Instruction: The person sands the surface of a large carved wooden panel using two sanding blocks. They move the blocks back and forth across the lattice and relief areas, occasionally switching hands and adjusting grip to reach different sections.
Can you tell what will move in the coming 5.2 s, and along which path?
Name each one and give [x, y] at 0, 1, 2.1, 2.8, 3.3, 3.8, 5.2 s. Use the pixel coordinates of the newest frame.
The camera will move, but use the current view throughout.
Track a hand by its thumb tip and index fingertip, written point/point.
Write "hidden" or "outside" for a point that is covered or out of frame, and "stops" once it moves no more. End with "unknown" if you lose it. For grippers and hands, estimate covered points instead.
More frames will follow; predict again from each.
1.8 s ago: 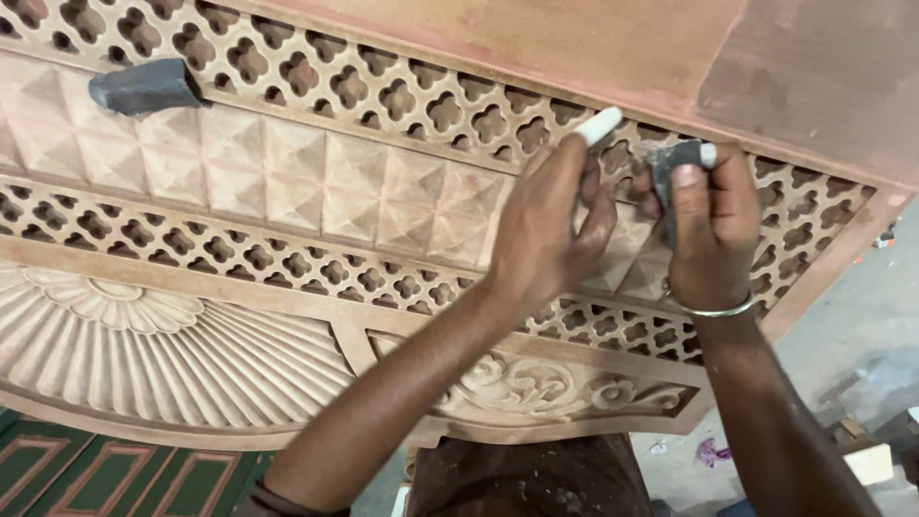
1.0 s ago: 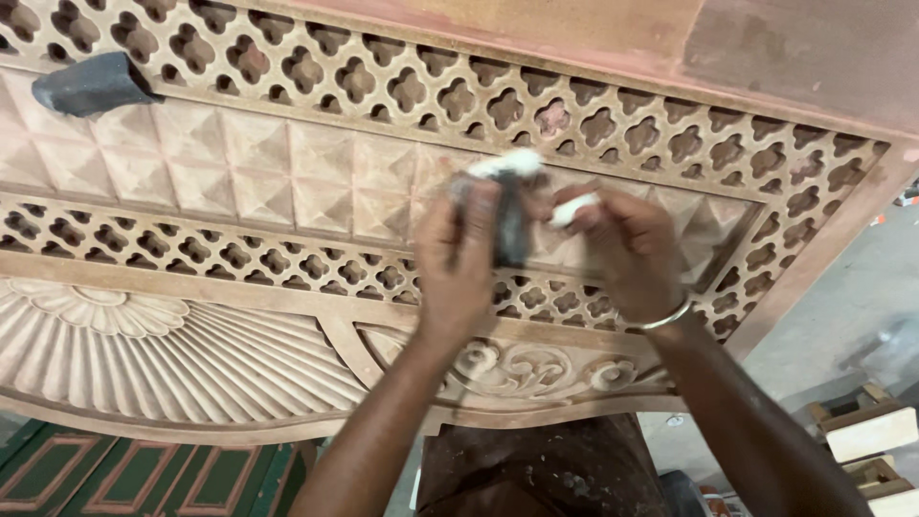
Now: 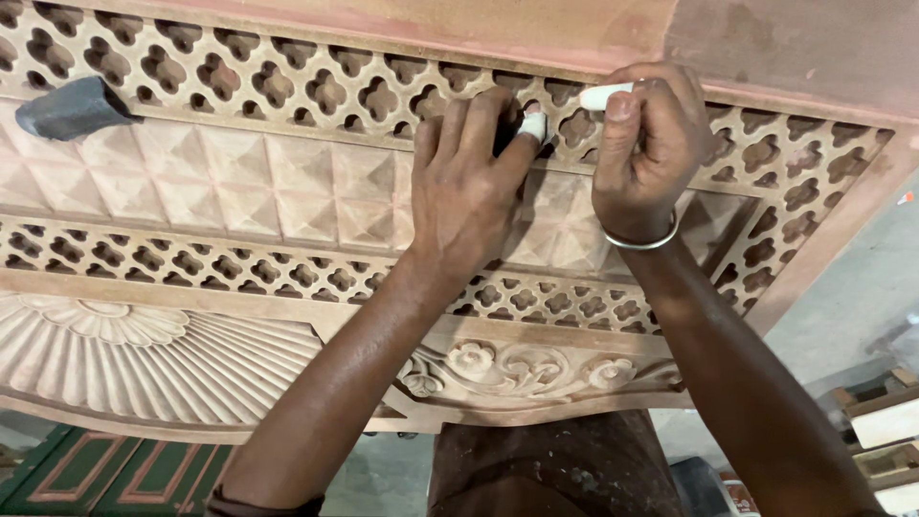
dark grey folded sandpaper: [507, 132] [526, 132] hidden hidden hidden [545, 114] [289, 117]
left hand: [530, 164]/[522, 149] [528, 168]/[515, 147] [545, 151]/[547, 119] [525, 169]/[528, 141] [534, 158]/[540, 138] [557, 160]/[546, 141] [397, 166]/[355, 111]
right hand: [622, 96]/[610, 110] [629, 104]/[612, 115] [652, 77]/[628, 103] [650, 108]/[632, 120] [658, 102]/[636, 114] [661, 96]/[635, 109] [624, 153]/[615, 146]

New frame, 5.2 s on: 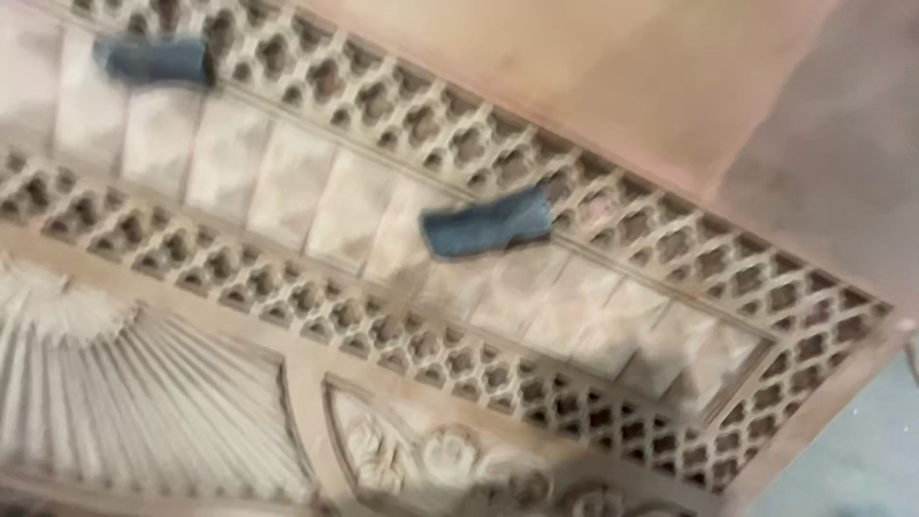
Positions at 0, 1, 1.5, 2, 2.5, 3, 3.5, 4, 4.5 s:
dark grey folded sandpaper: [487, 225] [636, 423] [712, 312] [696, 326] [692, 288] [667, 288] [643, 288] [620, 288] [598, 236]
left hand: [579, 290]/[551, 236] [626, 408]/[597, 312] [608, 300]/[613, 247] [610, 302]/[608, 273] [586, 362]/[600, 331] [542, 291]/[543, 236] [538, 284]/[543, 223] [535, 282]/[539, 222] [521, 264]/[502, 209]
right hand: [730, 312]/[719, 303] [659, 424]/[655, 373] [676, 332]/[719, 298] [673, 335]/[702, 313] [669, 294]/[699, 286] [626, 302]/[624, 283] [615, 288]/[616, 280] [602, 274]/[621, 282] [604, 236]/[618, 231]

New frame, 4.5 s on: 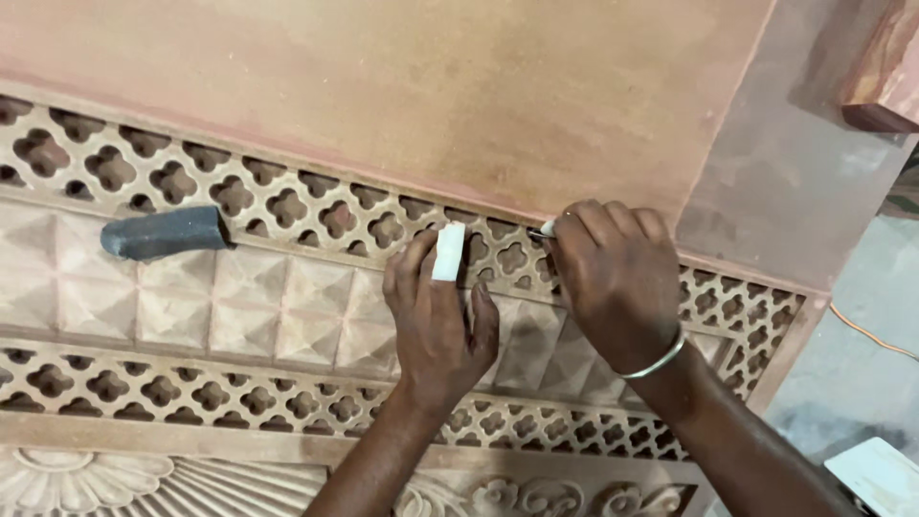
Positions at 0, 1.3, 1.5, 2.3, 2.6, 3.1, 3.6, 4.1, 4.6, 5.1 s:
dark grey folded sandpaper: [547, 238] [543, 229] [456, 240] [456, 217] [442, 218] [469, 206] [373, 172] [381, 178] [371, 188] [348, 194]
left hand: [477, 279]/[449, 230] [388, 274]/[359, 226] [387, 264]/[352, 221] [390, 269]/[355, 231] [392, 272]/[355, 236] [381, 272]/[344, 235] [350, 260]/[297, 223] [218, 231]/[185, 200] [264, 219]/[227, 173] [287, 216]/[256, 169]
right hand: [548, 236]/[561, 229] [495, 217]/[500, 209] [460, 249]/[472, 236] [428, 213]/[442, 200] [434, 210]/[454, 200] [435, 206]/[451, 200] [351, 165]/[358, 158] [342, 177]/[352, 175] [350, 179]/[367, 178] [348, 203]/[360, 188]

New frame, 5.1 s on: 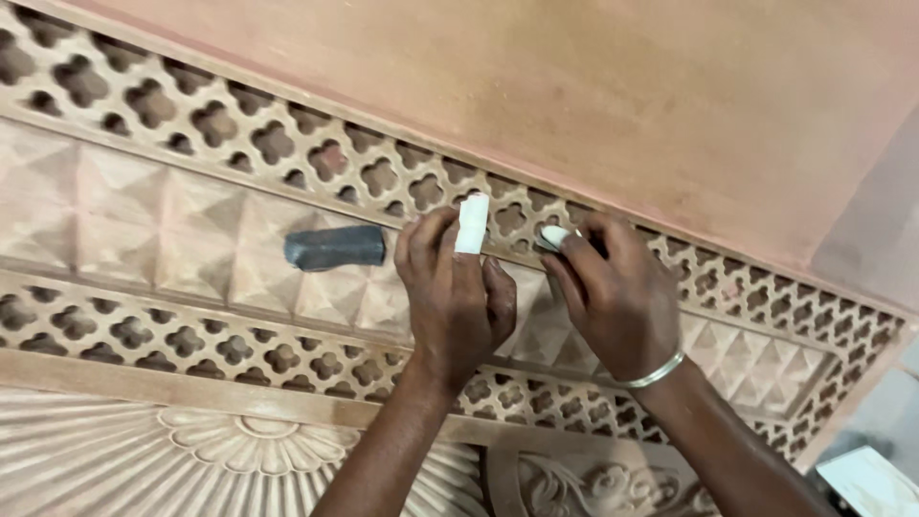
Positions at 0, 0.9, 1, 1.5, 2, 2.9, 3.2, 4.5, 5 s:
dark grey folded sandpaper: [556, 244] [555, 246] [551, 243] [564, 248] [449, 268] [361, 215] [357, 222] [466, 217] [459, 217]
blue-grey folded sandpaper: [335, 247] [335, 247] [335, 247] [281, 254] [303, 305] hidden hidden [176, 268] [176, 268]
left hand: [491, 258]/[473, 211] [510, 278]/[511, 232] [510, 281]/[512, 235] [420, 263]/[401, 243] [309, 287]/[289, 247] [293, 268]/[229, 216] [295, 268]/[232, 210] [343, 265]/[309, 216] [334, 251]/[314, 200]
right hand: [554, 252]/[572, 241] [561, 261]/[571, 256] [566, 260]/[578, 257] [547, 260]/[552, 257] [433, 280]/[432, 263] [365, 237]/[383, 228] [368, 228]/[378, 225] [442, 242]/[483, 192] [442, 241]/[478, 191]

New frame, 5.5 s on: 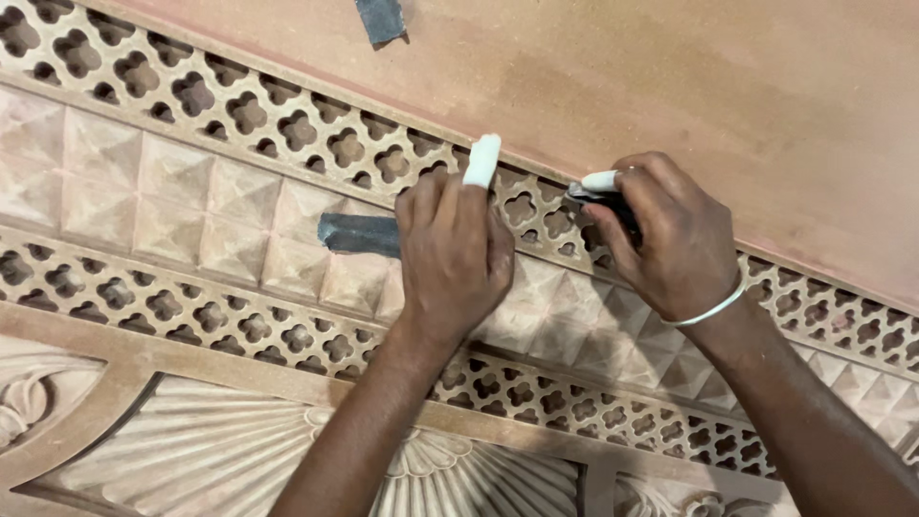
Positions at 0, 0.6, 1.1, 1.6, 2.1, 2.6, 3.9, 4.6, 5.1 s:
dark grey folded sandpaper: [603, 205] [602, 182] hidden hidden hidden [563, 206] [511, 215] [507, 161] [517, 170]
left hand: [494, 209]/[487, 171] [501, 218]/[491, 145] [499, 213]/[488, 141] [492, 210]/[477, 139] [463, 201]/[455, 151] [463, 201]/[453, 151] [458, 195]/[451, 154] [459, 199]/[445, 144] [458, 196]/[447, 152]
right hand: [584, 210]/[607, 184] [572, 179]/[586, 187] [573, 189]/[574, 183] [566, 190]/[574, 180] [519, 193]/[535, 189] [521, 195]/[523, 196] [526, 197]/[528, 193] [519, 161]/[532, 148] [510, 151]/[525, 155]

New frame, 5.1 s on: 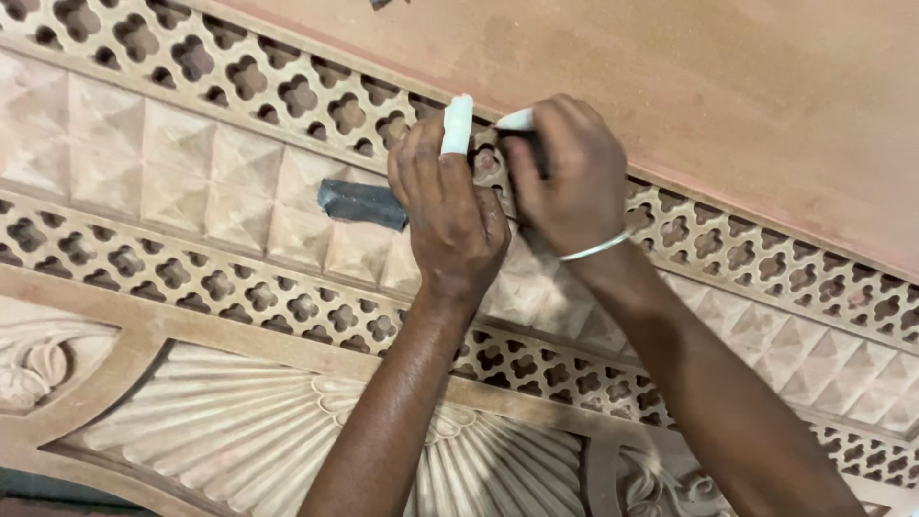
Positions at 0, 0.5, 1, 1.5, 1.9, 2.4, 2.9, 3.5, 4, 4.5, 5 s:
dark grey folded sandpaper: [526, 146] [545, 136] [480, 121] [452, 116] [560, 223] [542, 503] outside outside outside outside outside
left hand: [466, 174]/[455, 129] [464, 179]/[451, 125] [441, 180]/[395, 127] [447, 183]/[396, 129] [475, 189]/[461, 164] outside/[542, 499] outside outside outside outside outside
right hand: [519, 127]/[534, 131] [518, 137]/[532, 131] [476, 117]/[501, 107] [459, 102]/[483, 95] [560, 193]/[564, 191] [600, 503]/[604, 480] outside outside outside outside outside

